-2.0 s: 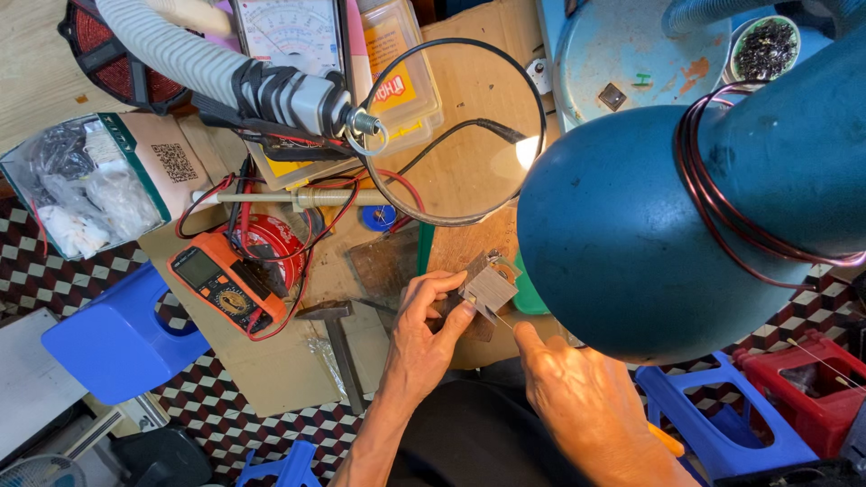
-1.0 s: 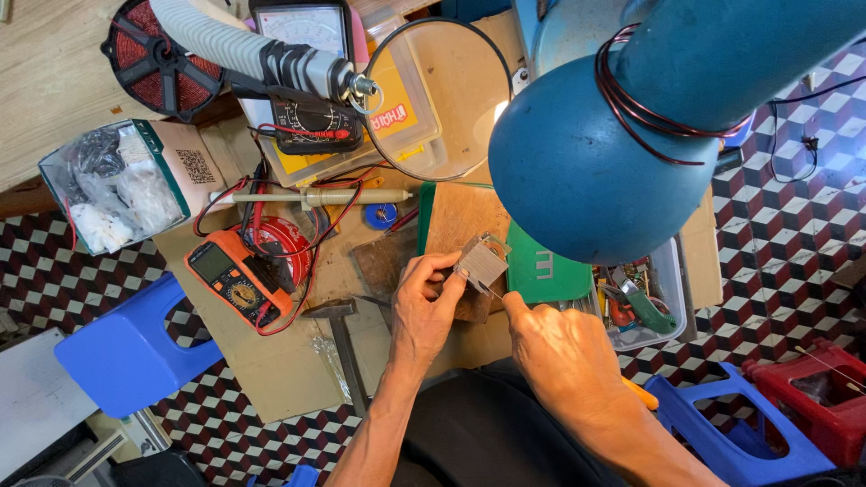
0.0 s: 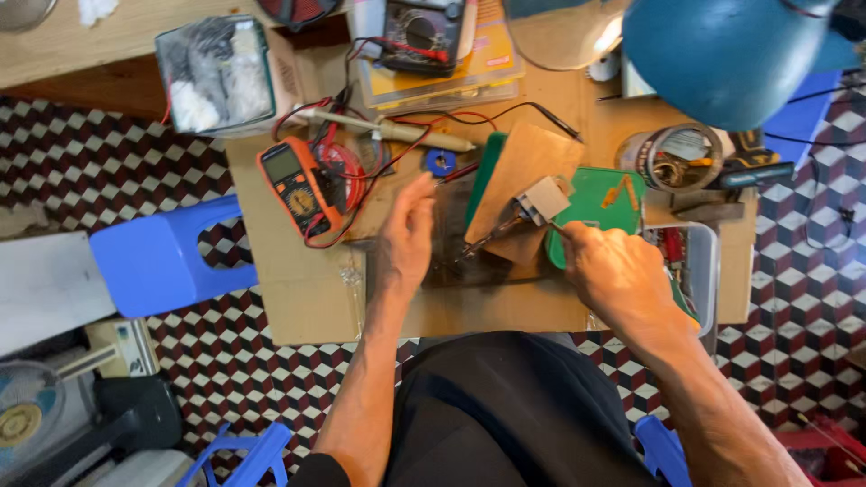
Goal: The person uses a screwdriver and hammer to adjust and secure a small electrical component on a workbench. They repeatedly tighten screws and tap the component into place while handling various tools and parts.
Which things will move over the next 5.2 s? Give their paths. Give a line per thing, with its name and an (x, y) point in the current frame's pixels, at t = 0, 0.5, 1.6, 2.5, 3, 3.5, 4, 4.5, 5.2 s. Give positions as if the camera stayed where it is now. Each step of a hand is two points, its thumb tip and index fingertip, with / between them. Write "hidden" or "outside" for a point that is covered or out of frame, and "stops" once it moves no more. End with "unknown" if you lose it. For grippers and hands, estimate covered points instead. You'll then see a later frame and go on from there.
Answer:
small metal transformer with wires: (543, 200) (543, 200) (543, 200) (518, 206) (546, 217) (546, 217) (546, 217) (546, 217) (533, 223)
orange-handled flat-blade tool: (622, 275) (608, 279) (596, 275) (536, 254) (540, 262) (570, 267) (564, 259) (565, 262) (583, 259)
left hand: (424, 210)/(427, 185) (419, 288)/(416, 295) (414, 202)/(425, 205) (520, 274)/(519, 241) (511, 268)/(505, 233) (511, 273)/(502, 250) (551, 316)/(541, 295) (502, 258)/(489, 242) (534, 262)/(501, 211)
right hand: (571, 245)/(571, 247) (566, 264)/(567, 265) (573, 266)/(580, 274) (534, 260)/(531, 264) (554, 276)/(564, 278) (688, 273)/(634, 279) (659, 333)/(644, 325) (550, 263)/(557, 247) (569, 268)/(574, 244)

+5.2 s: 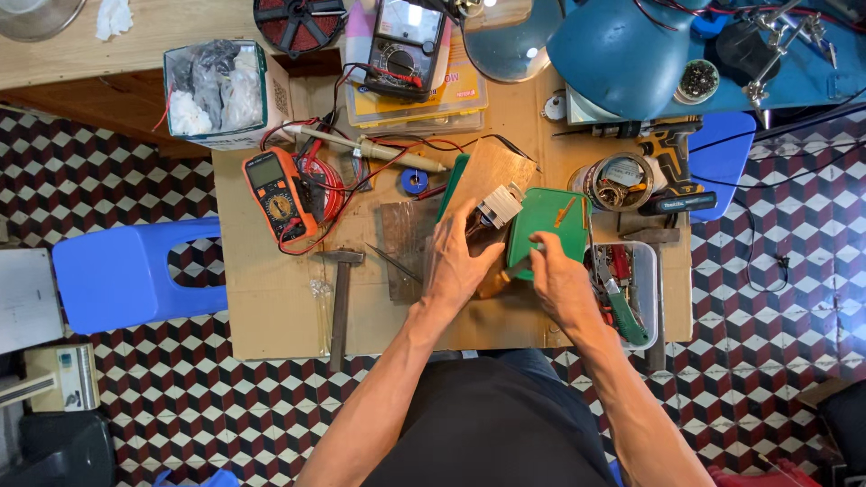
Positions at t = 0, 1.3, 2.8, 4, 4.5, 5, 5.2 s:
orange-handled flat-blade tool: (545, 254) (550, 263) (552, 267) (578, 217) (587, 206) (591, 215) (599, 214)
left hand: (501, 244)/(472, 198) (500, 235)/(470, 195) (494, 228)/(474, 197) (499, 230)/(476, 213) (502, 231)/(479, 215) (502, 229)/(475, 210) (501, 225)/(477, 205)
right hand: (533, 255)/(536, 234) (547, 262)/(530, 228) (534, 248)/(518, 230) (528, 222)/(546, 228) (542, 218)/(553, 216) (523, 216)/(544, 225) (532, 216)/(550, 222)

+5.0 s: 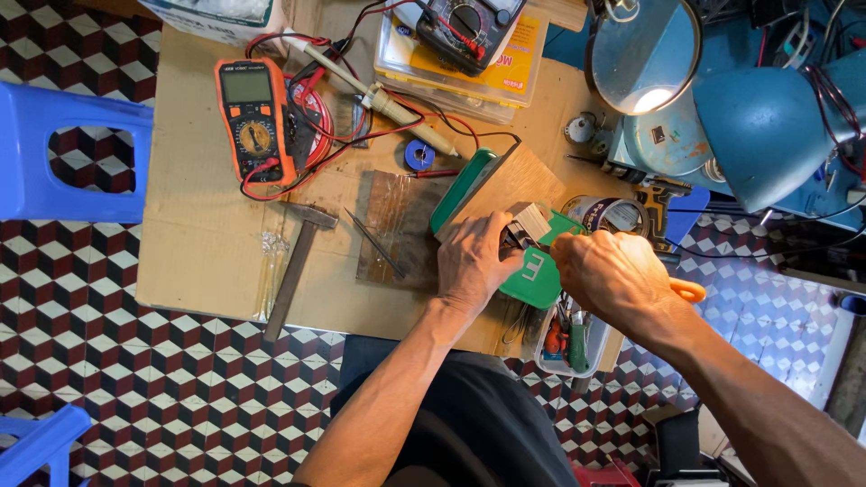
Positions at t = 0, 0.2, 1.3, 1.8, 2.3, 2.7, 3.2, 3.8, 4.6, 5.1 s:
small metal transformer with wires: (528, 225) (534, 223) (535, 216) (535, 216) (535, 216) (535, 216) (546, 217) (540, 220) stops
slim metal tweezers: (375, 243) (375, 243) (375, 243) (374, 234) (468, 290) (529, 198) (618, 139) (625, 152) (618, 159) (610, 174)
left hand: (524, 253)/(505, 223) (526, 249)/(510, 219) (445, 305)/(437, 305) (366, 221)/(354, 225) (470, 264)/(476, 245) (506, 233)/(526, 219) (605, 182)/(608, 154) (598, 195)/(594, 174) (591, 196)/(586, 181) (583, 206)/(581, 191)
right hand: (562, 253)/(577, 268) (569, 255)/(581, 266) (577, 261)/(586, 269) (565, 246)/(582, 266) (573, 258)/(578, 269) (576, 263)/(579, 273) (581, 259)/(586, 270) (577, 259)/(583, 269) stops

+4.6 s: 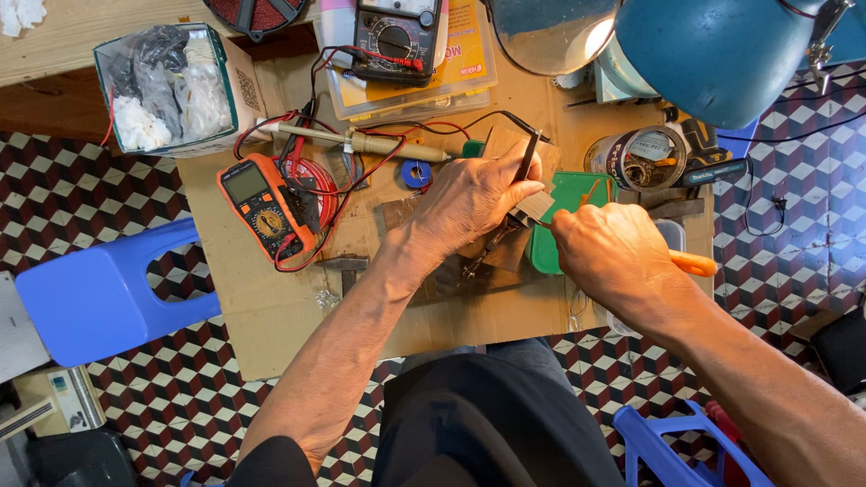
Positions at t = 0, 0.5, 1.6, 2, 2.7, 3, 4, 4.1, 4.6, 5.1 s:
orange-handled flat-blade tool: (625, 245) (627, 245) (625, 235) (629, 232) (633, 234) (634, 230) (632, 226) (632, 222) (638, 218) (639, 216)
slim metal tweezers: (525, 161) (527, 176) (550, 157) (554, 159) (552, 160) (555, 160) (543, 155) (541, 154) (540, 146) (518, 168)
right hand: (566, 241)/(582, 245) (568, 243)/(583, 247) (543, 219)/(586, 238) (550, 220)/(580, 241) (536, 219)/(580, 241) (535, 217)/(577, 236) (579, 234)/(588, 234) (579, 229)/(590, 235) (567, 223)/(575, 227) (570, 224)/(588, 229)

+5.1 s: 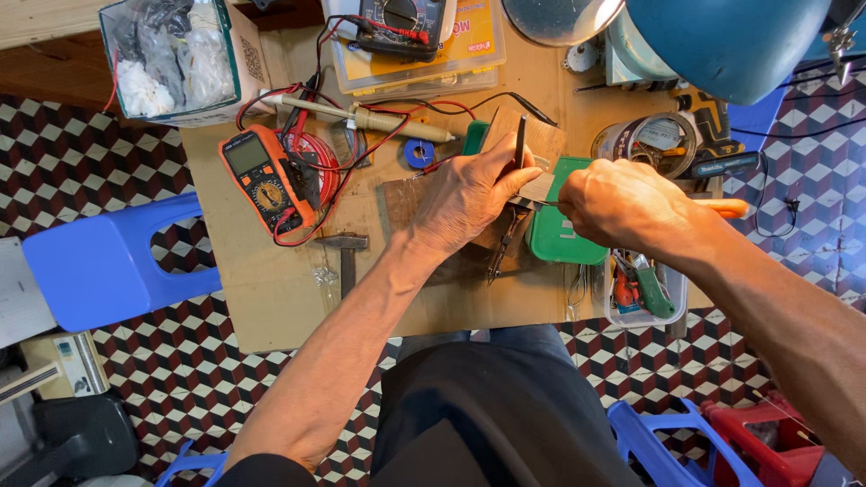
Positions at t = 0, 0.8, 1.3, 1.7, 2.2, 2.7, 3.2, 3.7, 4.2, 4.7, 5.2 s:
slim metal tweezers: (520, 149) (375, 146) (398, 253) stops
hammer with dark wooden handle: (348, 273) (341, 283) (339, 285) (342, 285) (465, 287) (493, 258) (475, 245) (467, 244) (467, 242) (455, 237) (376, 275)
left hand: (535, 171)/(524, 157) (400, 177)/(401, 176) (360, 286)/(330, 278) (353, 299)/(341, 294) (474, 317)/(463, 269) (516, 297)/(501, 241) (507, 285)/(491, 235) (501, 282)/(483, 231) (500, 281)/(484, 233) (491, 272)/(475, 233) (393, 286)/(383, 275)
right hand: (570, 211)/(588, 217) (571, 222)/(581, 223) (567, 211)/(583, 214) (561, 215)/(570, 214) (561, 212)/(572, 215) (572, 221)/(585, 216) (577, 222)/(585, 215) (565, 218)/(597, 223) (562, 218)/(600, 222) (557, 214)/(574, 220) (559, 208)/(575, 216)

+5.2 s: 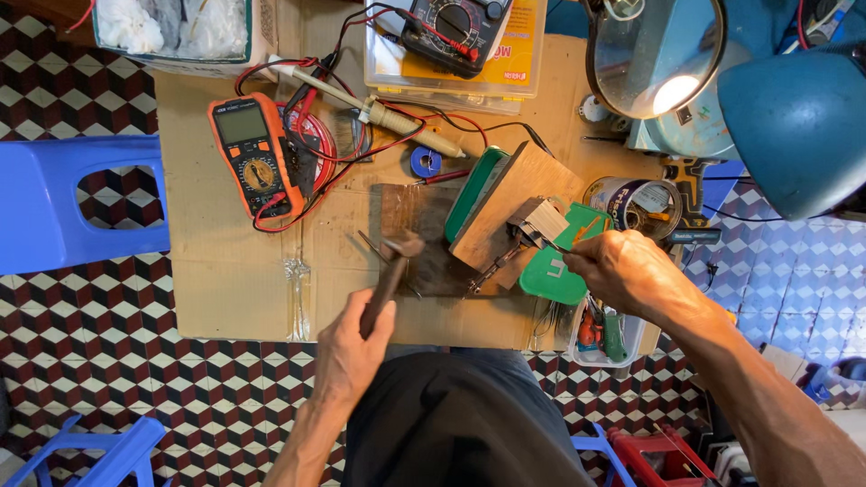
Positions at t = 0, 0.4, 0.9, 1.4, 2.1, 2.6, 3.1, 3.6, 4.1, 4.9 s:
hammer with dark wooden handle: (382, 295) (500, 278) (500, 266) (504, 263) (510, 262) (512, 261) (514, 271) (515, 269) (448, 277) (296, 322)
left hand: (390, 306)/(379, 291) (501, 296)/(493, 267) (495, 285)/(483, 253) (497, 289)/(485, 253) (500, 290)/(489, 254) (501, 289)/(488, 255) (506, 288)/(494, 256) (505, 289)/(495, 257) (449, 298)/(437, 277) (444, 300)/(425, 269)

